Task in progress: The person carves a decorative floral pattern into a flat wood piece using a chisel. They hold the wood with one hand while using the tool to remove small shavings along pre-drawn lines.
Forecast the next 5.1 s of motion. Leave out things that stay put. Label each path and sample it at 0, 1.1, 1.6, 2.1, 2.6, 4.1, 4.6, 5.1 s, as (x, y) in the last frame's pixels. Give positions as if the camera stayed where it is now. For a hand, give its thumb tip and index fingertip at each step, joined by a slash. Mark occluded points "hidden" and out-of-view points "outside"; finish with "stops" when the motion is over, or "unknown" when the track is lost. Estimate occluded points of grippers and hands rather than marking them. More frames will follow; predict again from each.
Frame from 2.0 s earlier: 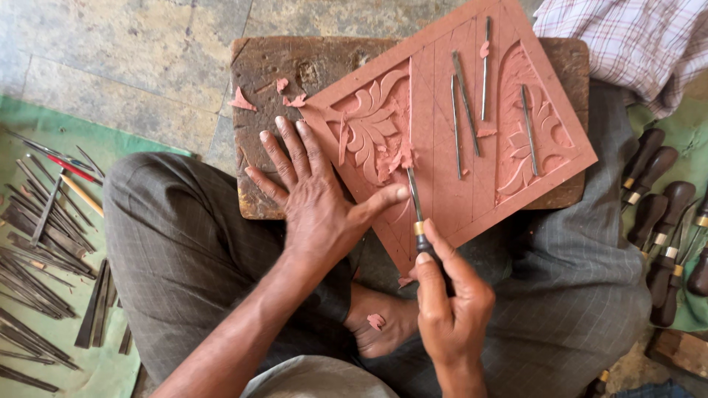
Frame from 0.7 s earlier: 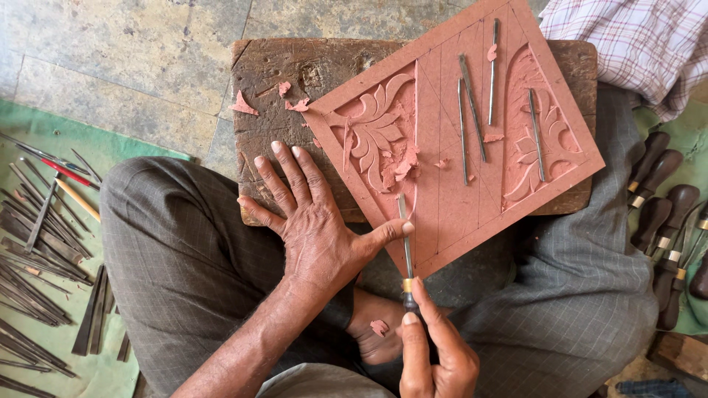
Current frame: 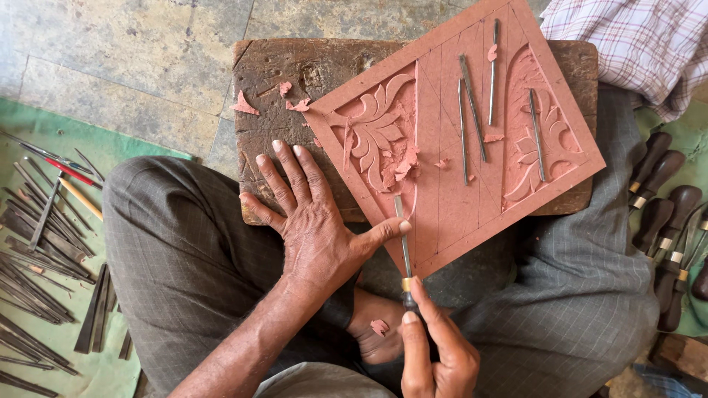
chisel with dark handle and brass ferrule: (407, 282) (408, 290) (408, 291) (423, 284) (430, 279) (423, 278) (422, 275) (421, 252)
left hand: (405, 232)/(297, 153) (405, 236)/(297, 152) (405, 236)/(303, 150) (430, 381)/(406, 256) outside/(418, 229) (410, 223)/(302, 144) (409, 220)/(304, 144) (410, 203)/(303, 134)
right hand: (413, 319)/(417, 283) (415, 324)/(417, 287) (414, 325)/(416, 289) (429, 321)/(436, 285) (426, 323)/(427, 293) (433, 315)/(437, 284) (431, 311)/(435, 276) (430, 286)/(433, 251)

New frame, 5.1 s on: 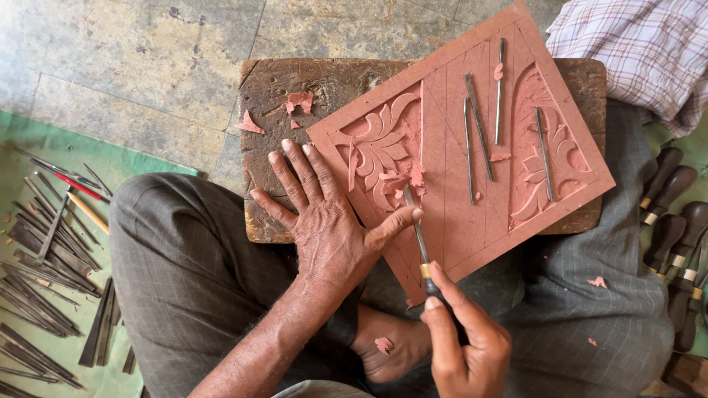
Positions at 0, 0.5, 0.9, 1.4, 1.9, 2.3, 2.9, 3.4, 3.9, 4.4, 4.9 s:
chisel with dark handle and brass ferrule: (426, 270) (443, 290) (440, 285) (445, 284) (422, 274) (430, 279) (433, 301) (424, 288) stops
left hand: (415, 220)/(307, 151) (419, 243)/(309, 152) (416, 237)/(309, 153) (416, 238)/(308, 154) (403, 218)/(306, 152) (386, 204)/(309, 144) (367, 131)/(326, 115) (419, 239)/(307, 153) (418, 231)/(306, 151) (419, 229)/(305, 144) (418, 231)/(303, 142)
right hand: (435, 305)/(438, 269) (462, 325)/(455, 287) (458, 317)/(452, 278) (462, 316)/(456, 278) (438, 304)/(433, 269) (431, 318)/(442, 281) (440, 338)/(446, 305) (432, 324)/(435, 290) (432, 316)/(437, 281) stops

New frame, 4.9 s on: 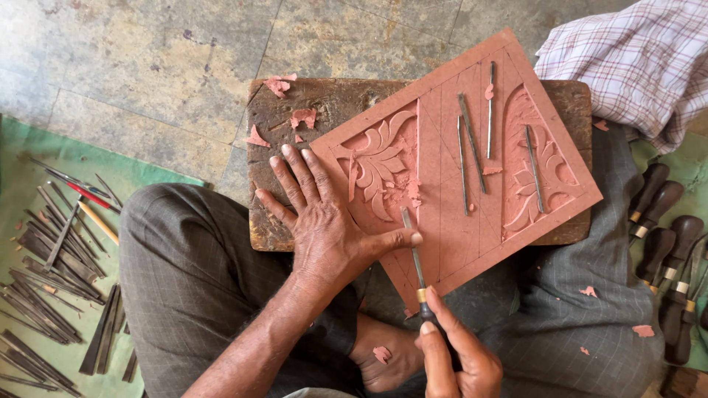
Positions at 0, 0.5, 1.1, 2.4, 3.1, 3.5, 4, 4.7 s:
chisel with dark handle and brass ferrule: (423, 294) (420, 278) (419, 271) (427, 251) (430, 293) (427, 284) (427, 268) (424, 257)
left hand: (414, 241)/(305, 156) (411, 229)/(304, 155) (411, 224)/(302, 152) (411, 207)/(300, 145) (363, 131)/(345, 117) (418, 230)/(310, 146) (417, 218)/(307, 141) (419, 204)/(308, 133)
right hand: (429, 324)/(432, 287) (424, 311)/(429, 276) (424, 303)/(428, 268) (434, 280)/(435, 246) (438, 327)/(445, 293) (431, 318)/(439, 284) (430, 306)/(439, 270) (426, 288)/(435, 254)

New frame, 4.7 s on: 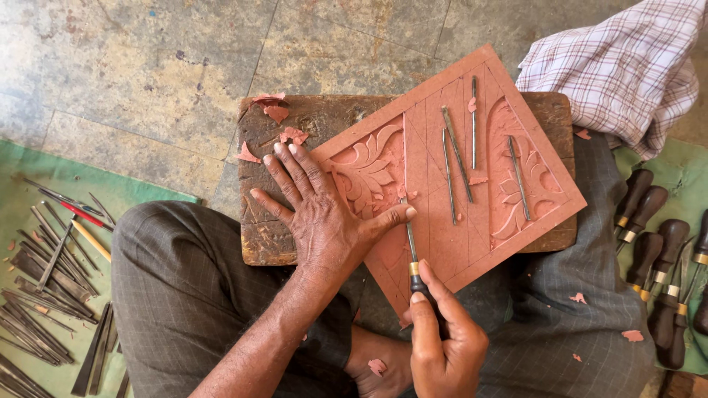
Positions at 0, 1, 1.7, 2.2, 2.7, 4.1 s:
chisel with dark handle and brass ferrule: (415, 268) (447, 264) (417, 288) (419, 280) (416, 283) (417, 274)
left hand: (408, 215)/(298, 148) (391, 172)/(381, 188) (407, 235)/(294, 167) (407, 228)/(292, 161) (404, 226)/(295, 161) (407, 219)/(293, 148)
right hand: (418, 298)/(425, 264) (450, 302)/(459, 264) (424, 322)/(429, 288) (426, 318)/(431, 283) (423, 318)/(428, 283) (423, 310)/(430, 275)

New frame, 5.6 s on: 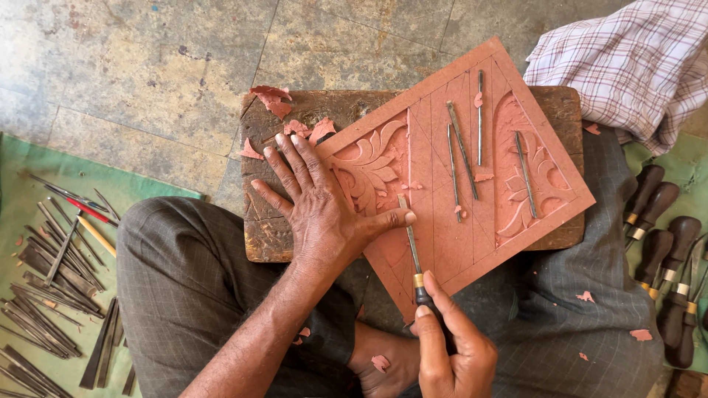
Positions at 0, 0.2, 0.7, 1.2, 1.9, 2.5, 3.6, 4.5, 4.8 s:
chisel with dark handle and brass ferrule: (418, 280) (421, 276) (422, 254) (421, 287) (417, 278) (419, 277) (414, 268) (415, 258) (420, 268)
left hand: (408, 222)/(296, 139) (409, 217)/(301, 140) (410, 199)/(295, 136) (408, 228)/(302, 153) (401, 223)/(296, 156) (405, 222)/(291, 151) (400, 215)/(289, 150) (402, 205)/(286, 145) (405, 209)/(288, 146)
right hand: (425, 317)/(431, 280) (426, 310)/(433, 273) (428, 282)/(434, 247) (430, 319)/(433, 282) (425, 310)/(428, 273) (425, 308)/(428, 271) (422, 298)/(425, 261) (422, 285)/(424, 251) (426, 295)/(428, 259)

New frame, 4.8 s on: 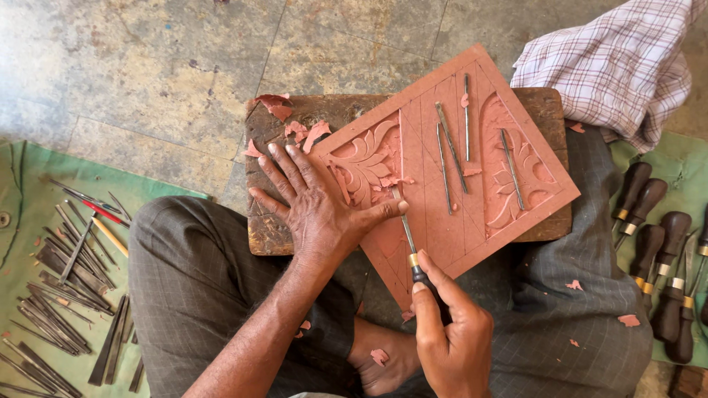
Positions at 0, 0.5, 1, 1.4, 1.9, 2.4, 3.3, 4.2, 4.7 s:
chisel with dark handle and brass ferrule: (414, 260) (435, 254) (431, 296) (434, 302) (417, 279) (416, 270) (425, 260) (417, 297) (414, 291)
left hand: (399, 206)/(288, 148) (395, 200)/(301, 142) (376, 169)/(363, 137) (365, 161)/(365, 177) (398, 231)/(296, 168) (400, 223)/(296, 164) (373, 196)/(297, 160) (396, 243)/(294, 174) (396, 239)/(297, 170)
right hand: (419, 285)/(421, 250) (442, 286)/(448, 249) (440, 328)/(445, 298) (444, 335)/(449, 303) (426, 313)/(427, 280) (422, 301)/(425, 266) (433, 296)/(433, 258) (427, 329)/(428, 294) (423, 324)/(423, 287)

